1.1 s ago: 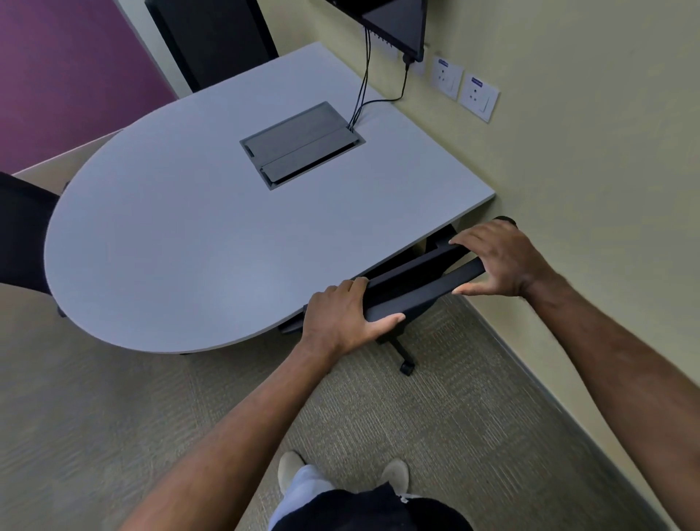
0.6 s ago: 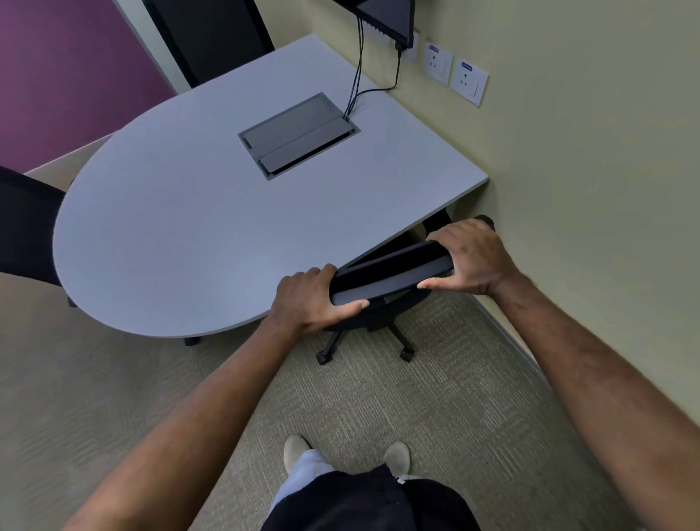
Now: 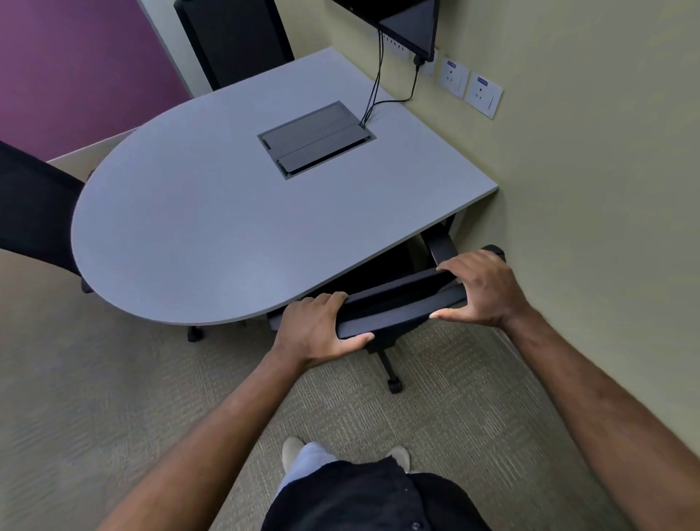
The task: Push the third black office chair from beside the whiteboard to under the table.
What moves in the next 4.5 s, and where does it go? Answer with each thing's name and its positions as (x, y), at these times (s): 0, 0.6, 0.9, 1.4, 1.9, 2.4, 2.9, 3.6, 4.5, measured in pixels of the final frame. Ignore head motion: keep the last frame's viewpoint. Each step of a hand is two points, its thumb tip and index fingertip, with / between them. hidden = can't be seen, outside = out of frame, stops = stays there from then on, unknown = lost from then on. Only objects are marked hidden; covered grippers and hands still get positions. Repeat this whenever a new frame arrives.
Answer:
black office chair: (394, 310) (406, 276) (412, 263) (416, 256) (408, 259) (423, 234) (425, 235) (422, 245) (400, 265)
left hand: (372, 330)/(345, 294) (395, 286)/(365, 262) (402, 275)/(368, 257) (404, 269)/(369, 253) (391, 270)/(359, 254) (419, 242)/(380, 235) (420, 245)/(381, 236) (419, 255)/(388, 237) (353, 268)/(336, 248)
right hand: (429, 308)/(444, 266) (453, 263)/(455, 224) (460, 250)/(458, 212) (459, 243)/(457, 207) (449, 249)/(450, 212) (471, 218)/(468, 185) (471, 220)/(469, 187) (450, 231)/(474, 190) (406, 244)/(434, 218)

